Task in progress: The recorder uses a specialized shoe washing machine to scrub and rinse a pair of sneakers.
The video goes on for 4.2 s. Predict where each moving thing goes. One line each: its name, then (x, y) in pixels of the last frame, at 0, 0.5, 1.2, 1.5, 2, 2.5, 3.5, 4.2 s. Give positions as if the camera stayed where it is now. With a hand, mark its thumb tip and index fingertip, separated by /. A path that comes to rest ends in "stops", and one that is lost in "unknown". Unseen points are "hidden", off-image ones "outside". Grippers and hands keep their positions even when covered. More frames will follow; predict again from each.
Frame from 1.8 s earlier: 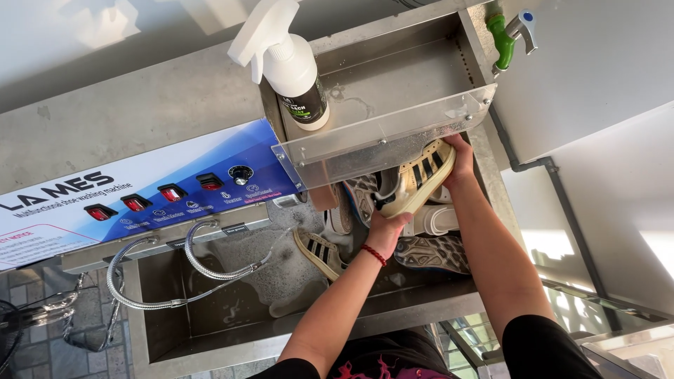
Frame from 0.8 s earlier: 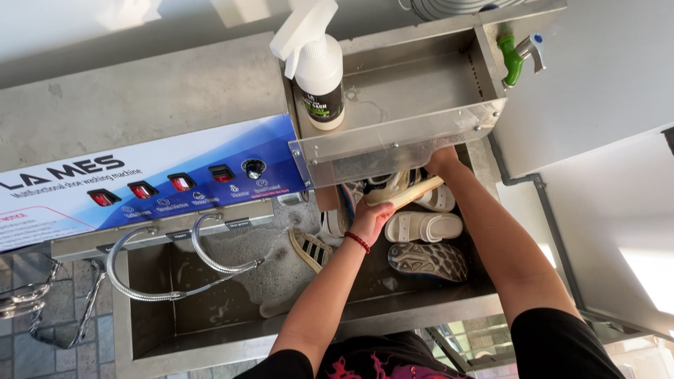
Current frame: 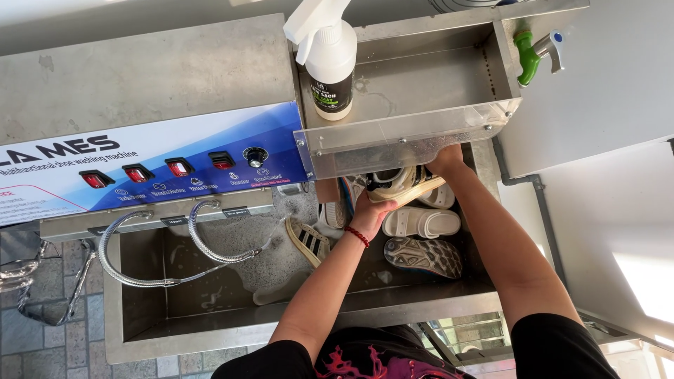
left hand: (395, 202)/(387, 181) (397, 202)/(387, 179) (392, 194)/(387, 177) (394, 188)/(387, 176) (397, 188)/(389, 177) (391, 196)/(383, 182) (387, 204)/(381, 183) (386, 199)/(382, 183)
right hand: (416, 146)/(421, 132) (414, 142)/(417, 131) (421, 144)/(424, 129) (415, 135)/(420, 127) (411, 140)/(416, 131) (404, 150)/(411, 128) (415, 153)/(418, 139) (437, 146)/(439, 139)

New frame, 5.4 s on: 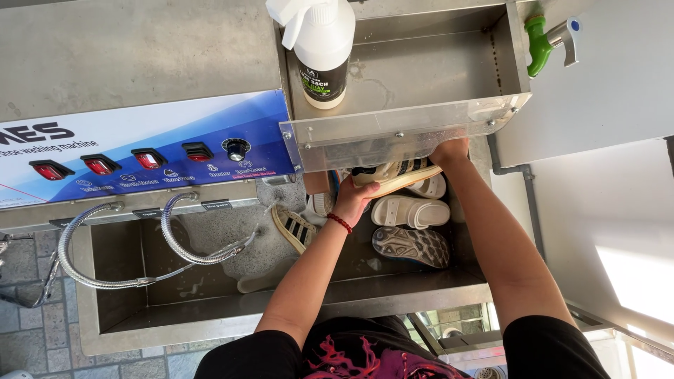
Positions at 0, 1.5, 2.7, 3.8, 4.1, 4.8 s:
cream sneaker with black stripes: (397, 175) (325, 260) (291, 335) (449, 177) (446, 179) (453, 170)
left hand: (377, 185)/(374, 170) (288, 303)/(283, 254) (224, 336)/(243, 291) (413, 178)/(391, 181) (408, 183)/(382, 184) (411, 179)/(390, 172)
right hand: (425, 140)/(434, 127) (382, 237)/(386, 221) (373, 367)/(373, 340) (502, 135)/(493, 144) (497, 136)/(486, 144) (505, 129)/(492, 136)

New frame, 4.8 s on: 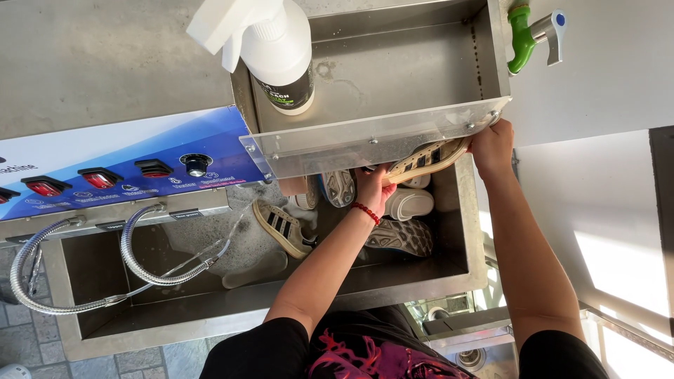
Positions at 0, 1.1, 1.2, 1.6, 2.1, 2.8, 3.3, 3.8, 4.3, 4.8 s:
cream sneaker with black stripes: (427, 159) (413, 163) (412, 164) (411, 163) (406, 165) (399, 157) (408, 157) (401, 158) (409, 149) (386, 159)
left hand: (386, 167)/(366, 160) (378, 167)/(354, 163) (376, 166)/(350, 162) (378, 164)/(349, 166) (371, 162)/(356, 170) (361, 159)/(365, 164) (371, 160)/(378, 162) (371, 163)/(367, 163) (386, 154)/(381, 155) (341, 163)/(350, 163)
right hand: (476, 118)/(463, 125) (466, 122)/(450, 124) (464, 122)/(448, 125) (463, 121)/(449, 122) (452, 111)/(447, 116) (458, 116)/(441, 113) (469, 111)/(452, 113) (442, 122)/(426, 118) (446, 107)/(428, 109) (425, 129)/(435, 122)

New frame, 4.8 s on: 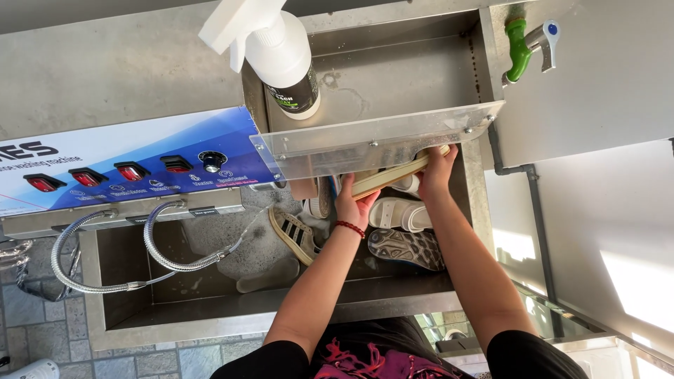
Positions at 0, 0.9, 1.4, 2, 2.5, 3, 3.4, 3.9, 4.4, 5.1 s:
cream sneaker with black stripes: (394, 172) (396, 179) (420, 172) (409, 175) (394, 177) (411, 175) (421, 174) (414, 176) stops
left hand: (349, 174)/(359, 175) (360, 177)/(368, 180) (398, 174)/(397, 176) (378, 176)/(378, 182) (347, 181)/(356, 180) (374, 173)/(378, 175) (399, 171)/(396, 172) (393, 176)/(384, 180) (389, 173)/(377, 174) (392, 171)/(383, 168)
right hand: (432, 142)/(443, 137) (441, 138)/(448, 136) (454, 122)/(442, 127) (448, 133)/(438, 138) (429, 144)/(449, 142) (422, 163)/(454, 153) (444, 147)/(450, 135) (424, 160)/(445, 148) (427, 154)/(442, 149) (435, 147)/(465, 139)

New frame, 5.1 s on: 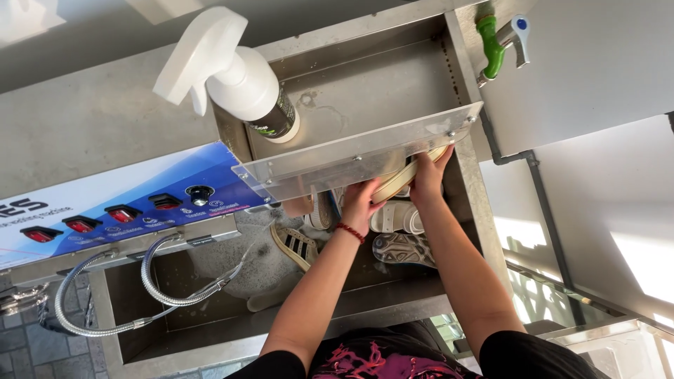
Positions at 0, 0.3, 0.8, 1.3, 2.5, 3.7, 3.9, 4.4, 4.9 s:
cream sneaker with black stripes: (403, 174) (404, 173) (396, 174) (412, 161) (403, 241) (394, 300) (399, 296) (373, 309) outside
left hand: (378, 176)/(371, 173) (386, 176)/(380, 175) (368, 178)/(365, 174) (401, 168)/(394, 168) (361, 275)/(367, 266) (327, 286)/(329, 248) (333, 287)/(332, 249) (314, 306)/(312, 269) (322, 372)/(348, 359)
right hand: (419, 147)/(449, 135) (428, 148)/(448, 142) (414, 144)/(441, 137) (435, 133)/(453, 123) (460, 220)/(442, 205) (466, 357)/(455, 316) (471, 342)/(454, 307) (409, 340)/(414, 320) outside

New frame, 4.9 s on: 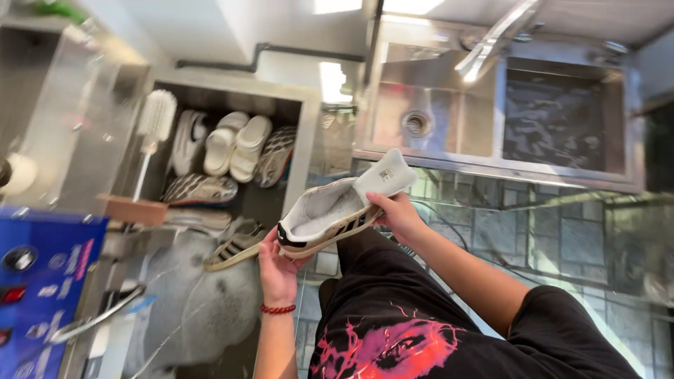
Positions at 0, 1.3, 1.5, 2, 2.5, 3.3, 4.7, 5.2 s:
cream sneaker with black stripes: (332, 214) (448, 127) (433, 128) (445, 122) (441, 126) stops
chrome hand sprayer with hose: hidden hidden hidden (661, 21) hidden hidden (550, 82) (536, 82)
left hand: (263, 243)/(277, 223) (440, 135)/(444, 131) (424, 137)/(436, 133) (433, 132)/(444, 128) (434, 134)/(432, 127) (443, 134)/(421, 128) (431, 123)/(439, 130) (445, 125)/(420, 135)
right hand: (370, 194)/(367, 189) (515, 40)/(515, 32) (508, 64)/(511, 57) (481, 58)/(477, 43) (495, 83)/(498, 73) (610, 56)/(632, 42) (505, 123)/(511, 114) (498, 125)/(504, 114)

